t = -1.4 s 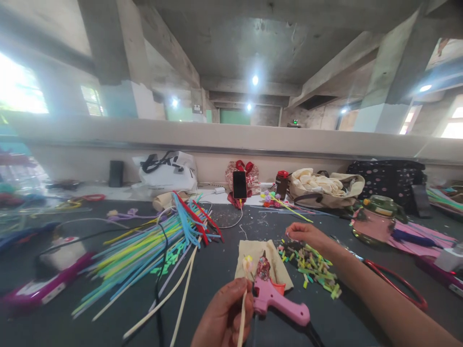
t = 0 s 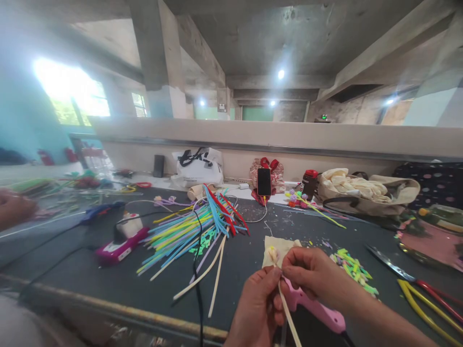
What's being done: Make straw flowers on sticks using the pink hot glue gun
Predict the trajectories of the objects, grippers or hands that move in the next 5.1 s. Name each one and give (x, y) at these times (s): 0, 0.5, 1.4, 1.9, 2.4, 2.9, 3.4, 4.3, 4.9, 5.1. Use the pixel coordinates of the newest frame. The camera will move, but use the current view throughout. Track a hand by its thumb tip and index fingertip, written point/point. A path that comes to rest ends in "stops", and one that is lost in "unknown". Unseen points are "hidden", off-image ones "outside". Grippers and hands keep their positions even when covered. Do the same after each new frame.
pipe-cleaner flower on a cream stem: (279, 279) (279, 281) (283, 283) (293, 292) (291, 293) (292, 291) (291, 291) (290, 293) (278, 284) (268, 271)
small lilac pipe-cleaner piece: hidden (283, 275) (286, 274) (296, 285) hidden hidden hidden hidden (281, 271) (267, 263)
left hand: (281, 268)/(285, 285) (283, 272)/(286, 290) (287, 273)/(289, 297) (294, 288)/(297, 303) (292, 286)/(297, 300) (293, 285)/(300, 302) (292, 285)/(298, 302) (288, 281)/(297, 302) (275, 275)/(281, 292) (268, 270)/(270, 276)
right hand: (282, 272)/(288, 281) (283, 272)/(288, 281) (293, 273)/(290, 281) (304, 266)/(301, 275) (298, 273)/(297, 283) (298, 274)/(298, 286) (297, 273)/(297, 284) (296, 276)/(295, 287) (308, 264)/(300, 263) (298, 277)/(295, 283)

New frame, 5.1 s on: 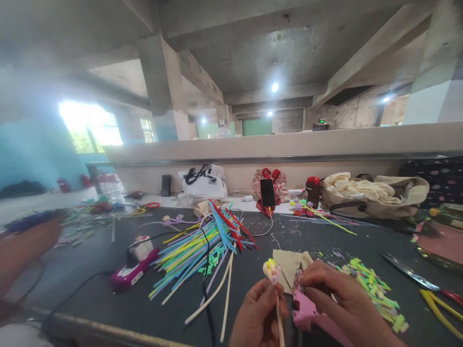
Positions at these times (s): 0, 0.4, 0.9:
right hand: (306, 291)/(304, 298) (291, 295)/(296, 306) (283, 287)/(283, 296)

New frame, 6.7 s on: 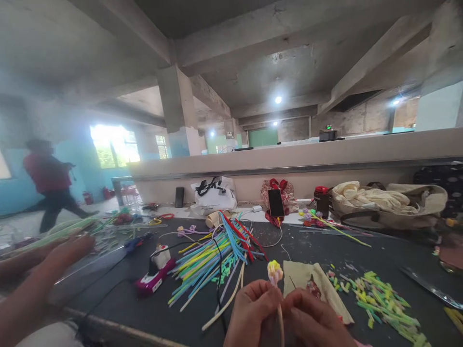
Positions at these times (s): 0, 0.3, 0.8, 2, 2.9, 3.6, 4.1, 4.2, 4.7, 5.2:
pipe-cleaner flower on a cream stem: (277, 288) (285, 292) (291, 293) (300, 309) (298, 308) (298, 304) (294, 299) (294, 300) (302, 301) (288, 290)
small lilac pipe-cleaner piece: (274, 280) hidden hidden (305, 309) (301, 305) (302, 301) hidden hidden hidden (289, 276)
left hand: (278, 290)/(276, 303) (284, 296)/(278, 308) (293, 301)/(282, 315) (300, 309)/(294, 323) (299, 306)/(292, 324) (299, 303)/(293, 320) (298, 301)/(291, 315) (300, 307)/(293, 316) (308, 323)/(297, 317) (293, 308)/(289, 329)
right hand: (289, 306)/(289, 313) (284, 304)/(281, 277) (285, 300)/(282, 284) (300, 284)/(293, 289) (296, 283)/(290, 291) (295, 281)/(289, 289) (300, 309)/(285, 288) (299, 307)/(286, 292) (302, 290)/(293, 282) (305, 266)/(294, 276)

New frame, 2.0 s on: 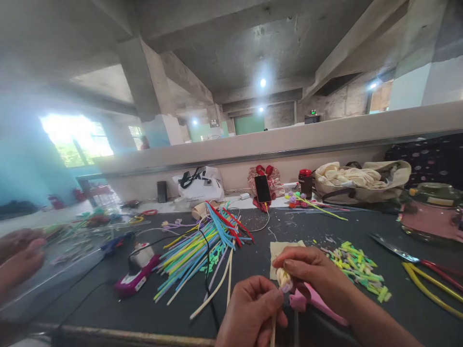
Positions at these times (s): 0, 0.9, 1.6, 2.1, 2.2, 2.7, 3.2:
pipe-cleaner flower on a cream stem: (282, 288) (281, 287) (280, 284) (277, 279) (277, 280) (285, 279) (272, 271)
small lilac pipe-cleaner piece: (287, 287) (284, 284) (284, 280) hidden hidden hidden (273, 257)
left hand: (282, 288)/(277, 302) (281, 285)/(276, 302) (281, 283)/(276, 298) (280, 281)/(274, 294) (282, 286)/(276, 294) (290, 299)/(281, 294) (276, 288)/(273, 306)
right hand: (282, 265)/(276, 271) (278, 264)/(273, 272) (277, 262)/(273, 271) (282, 287)/(269, 270) (282, 286)/(270, 273) (284, 270)/(276, 263) (288, 247)/(278, 257)

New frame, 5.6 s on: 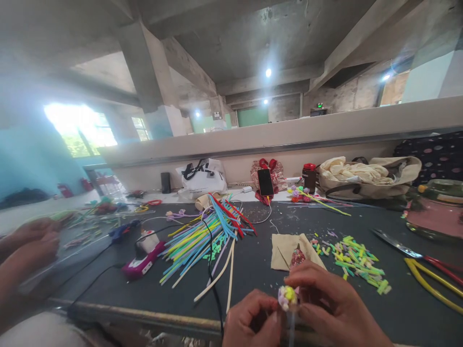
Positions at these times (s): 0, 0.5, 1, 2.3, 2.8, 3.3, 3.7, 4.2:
pipe-cleaner flower on a cream stem: (288, 300) hidden hidden (264, 291) (270, 296) (280, 310) (290, 324) (284, 318)
small lilac pipe-cleaner piece: (282, 297) hidden hidden hidden hidden hidden hidden (278, 314)
right hand: (299, 307)/(289, 290) (311, 289)/(313, 300) (300, 293)/(294, 292) (284, 299)/(285, 310) (292, 304)/(288, 307) (298, 346)/(296, 304) (294, 343)/(292, 306) (306, 336)/(296, 312)

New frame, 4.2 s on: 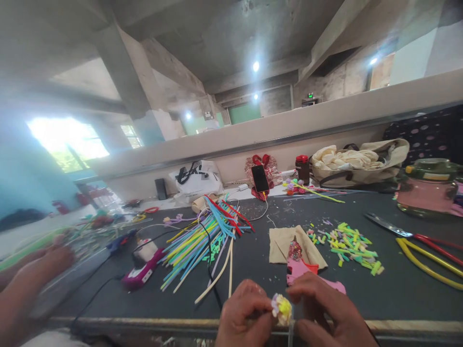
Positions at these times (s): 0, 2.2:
pipe-cleaner flower on a cream stem: (281, 309) (263, 277)
left hand: (273, 314)/(278, 322) (265, 288)/(269, 294)
right hand: (302, 324)/(291, 303) (286, 308)/(281, 313)

